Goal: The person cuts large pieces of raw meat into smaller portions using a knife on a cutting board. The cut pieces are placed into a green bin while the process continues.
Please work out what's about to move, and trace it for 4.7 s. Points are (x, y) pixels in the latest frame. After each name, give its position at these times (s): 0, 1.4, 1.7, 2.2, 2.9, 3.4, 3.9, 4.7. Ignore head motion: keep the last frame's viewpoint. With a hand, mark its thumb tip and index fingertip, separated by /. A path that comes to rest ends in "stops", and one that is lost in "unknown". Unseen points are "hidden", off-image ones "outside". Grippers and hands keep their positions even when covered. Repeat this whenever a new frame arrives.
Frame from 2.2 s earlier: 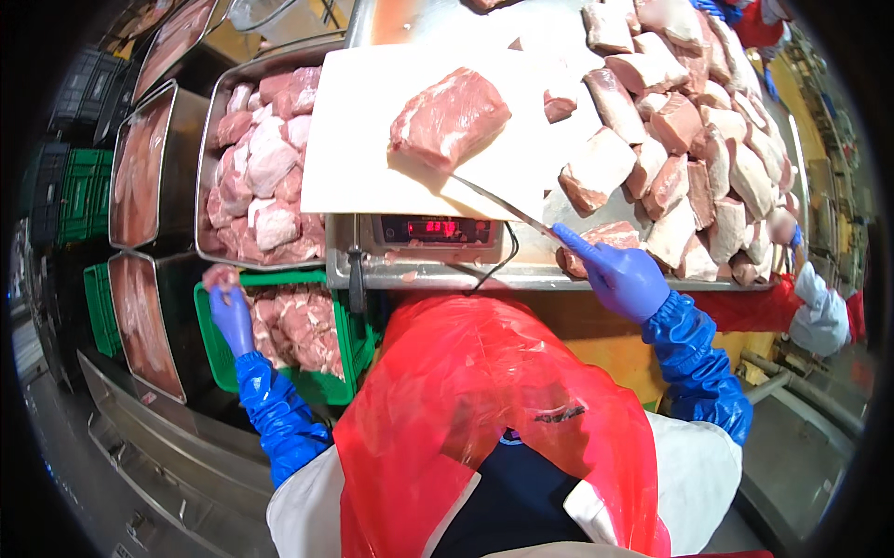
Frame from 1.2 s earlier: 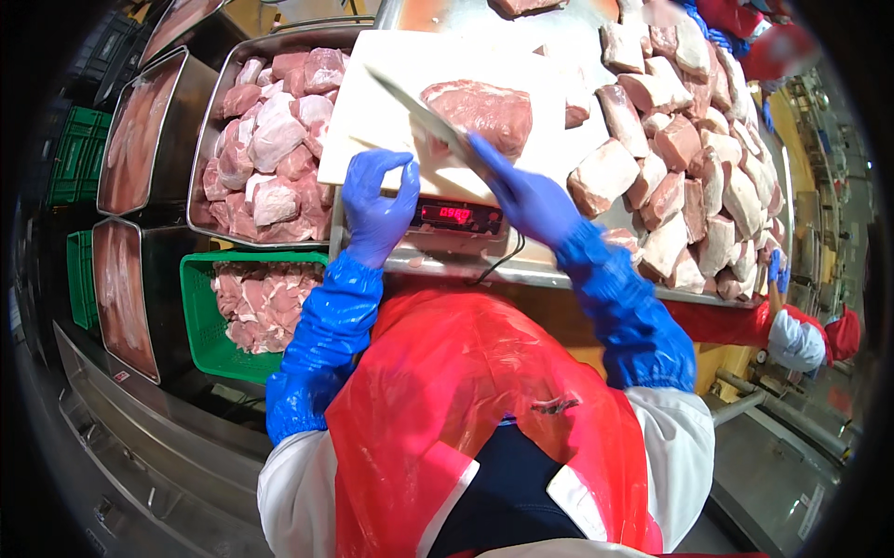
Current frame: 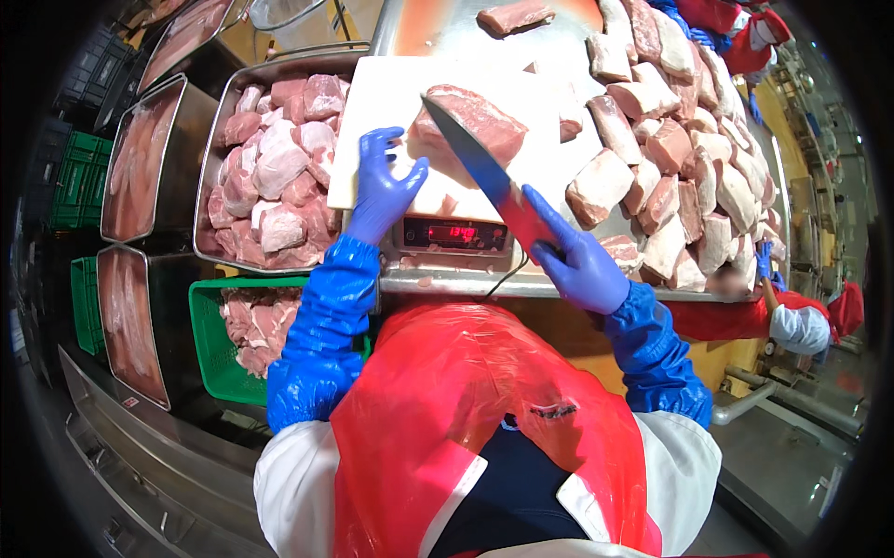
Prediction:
large butcher knife: (496, 184) (507, 195) (513, 193) (509, 200) (550, 167) (537, 134) (500, 130) (460, 174)
thick pink pork chunk: (472, 128) (472, 128) (472, 128) (472, 128) (472, 128) (480, 150) (478, 156) (484, 151)
left hand: (420, 160)/(403, 136) (417, 305)/(429, 270) (423, 258)/(389, 244) (419, 263)/(415, 265) (345, 224)/(324, 195) (438, 173)/(402, 141) (455, 205)/(451, 204) (304, 250)/(296, 249)
right hand: (540, 251)/(530, 189) (520, 244)/(528, 194) (529, 242)/(533, 191) (535, 256)/(534, 208) (541, 203)/(566, 166) (536, 114)/(559, 93) (520, 194)/(529, 142) (511, 227)/(490, 170)

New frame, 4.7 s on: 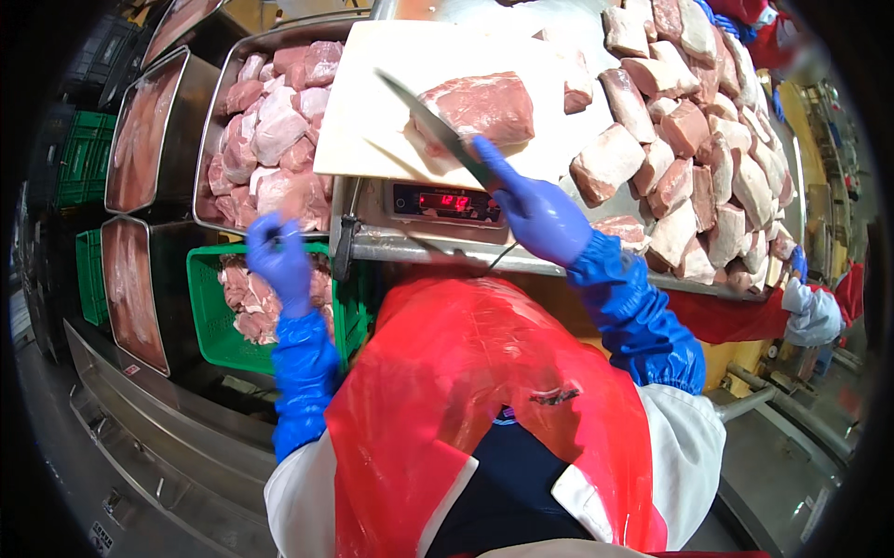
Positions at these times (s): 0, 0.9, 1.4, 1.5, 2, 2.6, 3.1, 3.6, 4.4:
large butcher knife: (450, 139) (570, 150) (556, 139) (569, 139) (498, 140) (513, 214) (457, 162) (465, 161) (483, 146)
thick pink pork chunk: (478, 112) (478, 112) (478, 112) (478, 112) (478, 112) (478, 112) (479, 113) (496, 114) (496, 114)
small meat trimming: hidden hidden hidden hidden hidden hidden (426, 130) (430, 137) (251, 288)
left hand: (291, 219)/(283, 218) (328, 51)/(329, 46) (231, 261)/(228, 256) (251, 237)/(238, 228) (396, 179)/(393, 147) (433, 156)/(423, 136) (417, 135)/(409, 134) (404, 138)/(393, 139) (254, 286)/(240, 282)
right hand: (505, 198)/(482, 136) (553, 204)/(588, 165) (544, 171)/(578, 130) (552, 166)/(587, 129) (506, 188)/(527, 135) (552, 294)/(552, 230) (495, 250)/(477, 178) (493, 237)/(483, 170) (503, 211)/(510, 148)

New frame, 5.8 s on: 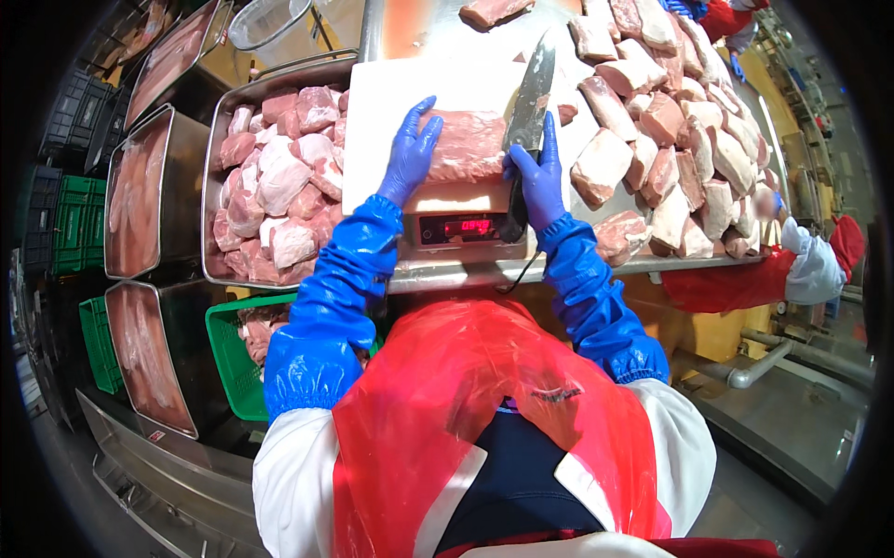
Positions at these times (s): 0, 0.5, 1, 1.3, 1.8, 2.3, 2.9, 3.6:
large butcher knife: (528, 119) (445, 157) (535, 222) (474, 160) (429, 156) (547, 164) (532, 97) (419, 121)
thick pink pork chunk: (465, 146) (488, 146) (488, 146) (488, 146) (488, 146) (488, 146) (480, 137) (234, 223)
small meat trimming: hidden hidden hidden hidden (451, 200) (267, 320) hidden hidden
left hand: (437, 124)/(433, 105) (405, 203)/(402, 193) (439, 206)/(428, 192) (441, 198)/(438, 193) (443, 204)/(438, 204) (276, 333)/(274, 336) (416, 109)/(428, 95) (216, 245)/(230, 218)
right hand: (513, 150)/(543, 114) (492, 222)/(485, 169) (587, 266)/(570, 229) (510, 227)/(510, 175) (494, 222)/(462, 171) (563, 237)/(573, 193) (524, 106)/(521, 103) (423, 183)/(429, 148)

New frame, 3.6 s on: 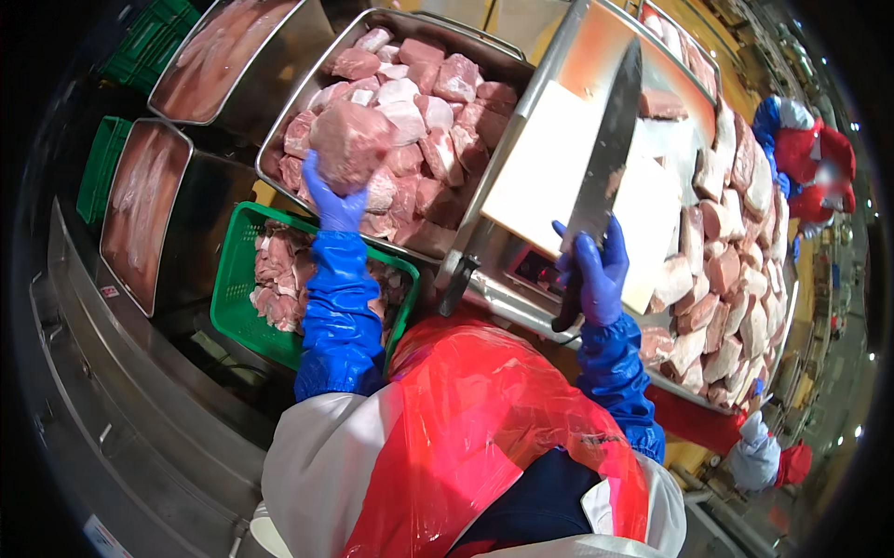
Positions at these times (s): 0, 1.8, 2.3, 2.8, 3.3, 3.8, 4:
large butcher knife: (602, 181) (633, 257) (677, 224) (648, 234) (608, 210) (623, 133) (513, 195)
pork loin chunk with fat cap: (670, 282) (549, 199) (624, 231) stops
black-handled honing steel: (460, 276) (460, 276) (434, 261) (410, 246) (349, 136) (575, 338) (609, 328)
left hand: (309, 151)/(333, 131) (527, 150)/(536, 127) (508, 254)/(503, 223) (403, 269)/(398, 250) (371, 110)/(373, 117) (573, 382)/(584, 376) (605, 386)/(598, 384)
right hand: (580, 236)/(589, 205) (621, 285)/(609, 277) (659, 244)/(653, 238) (630, 275)/(621, 268) (603, 260)/(596, 252) (639, 181)/(638, 210) (648, 222)/(668, 222)

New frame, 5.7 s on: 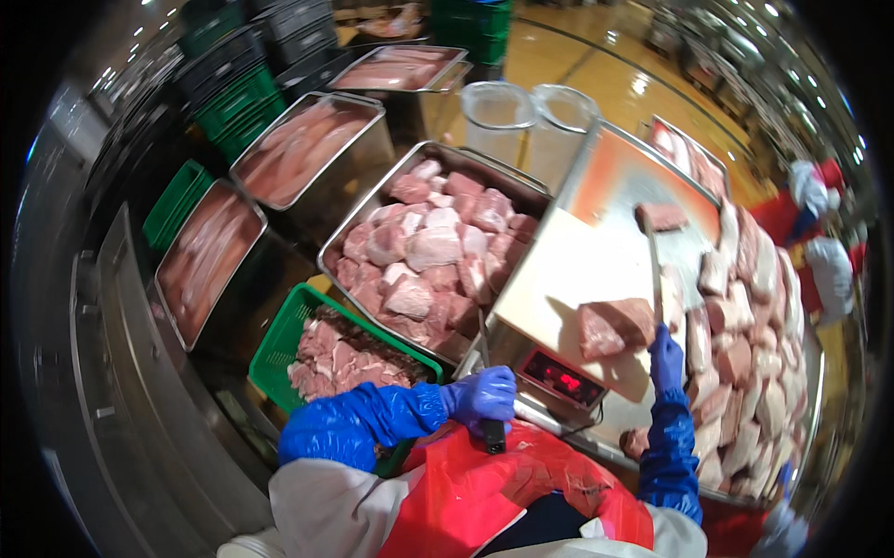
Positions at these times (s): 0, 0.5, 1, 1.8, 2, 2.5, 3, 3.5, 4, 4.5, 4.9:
large butcher knife: (657, 286) (670, 299) (663, 290) (608, 348) (607, 305) (635, 372) (589, 376) (585, 341) (644, 352) (613, 328) (621, 408)
black-handled honing steel: (489, 391) (481, 382) (487, 377) hidden hidden hidden (500, 368) stops
small meat trimming: hidden hidden hidden hidden hidden hidden (575, 313) (562, 313) (385, 315) hidden hidden
left hand: (501, 428)/(503, 412) (494, 401)/(492, 386) (482, 384)/(499, 383) (559, 341)/(565, 331) (576, 342)/(580, 335) (576, 326)/(572, 308) (566, 326)/(562, 314) (560, 310)/(554, 302) (389, 324)/(377, 319) (568, 336)/(570, 332) (582, 336)/(582, 332)
right hand: (659, 326)/(649, 350) (668, 328)/(654, 355) (663, 326)/(649, 347) (612, 384)/(612, 373) (601, 356)/(623, 317) (631, 438)/(649, 394) (588, 436)/(608, 383) (575, 401)/(595, 346) (646, 408)/(657, 371) (619, 377)/(631, 339) (641, 447)/(644, 414)

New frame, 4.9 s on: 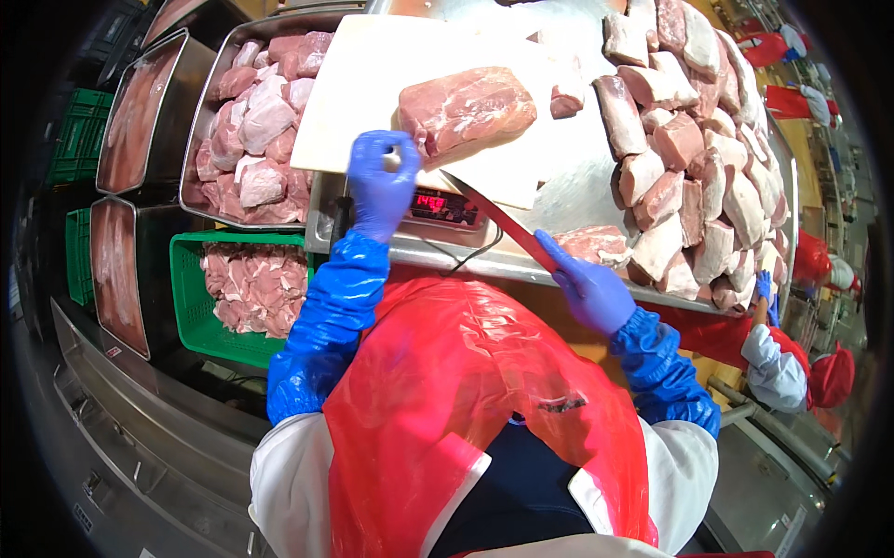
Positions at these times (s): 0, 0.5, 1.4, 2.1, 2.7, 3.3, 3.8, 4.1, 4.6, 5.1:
large butcher knife: (510, 226) (421, 137) (459, 204) (526, 82) (515, 205) (437, 100) (465, 173) (401, 109) (492, 83) (441, 158)
pork loin chunk with fat cap: (467, 114) (463, 114) (466, 113) (449, 114) (457, 113) (457, 113) (457, 113) (457, 113) (414, 111) (435, 96)
small meat trimming: hidden (412, 149) (316, 91) hidden hidden hidden hidden hidden hidden hidden
small meat trimming: hidden hidden hidden hidden hidden hidden (406, 154) (273, 193) hidden hidden
left hand: (414, 148)/(408, 143) (409, 148)/(396, 148) (295, 98)/(281, 103) (386, 89)/(397, 75) (397, 176)/(393, 167) (416, 150)/(412, 143) (398, 168)/(394, 167) (278, 202)/(270, 203) (389, 86)/(386, 66) (357, 169)/(358, 160)
right hand: (557, 275)/(545, 229) (479, 213)/(455, 153) (517, 294)/(497, 226) (509, 115)/(527, 82) (573, 248)/(554, 206) (476, 162)/(470, 105) (530, 227)/(487, 178) (460, 166)/(436, 109) (471, 99)/(498, 78) (483, 204)/(476, 153)

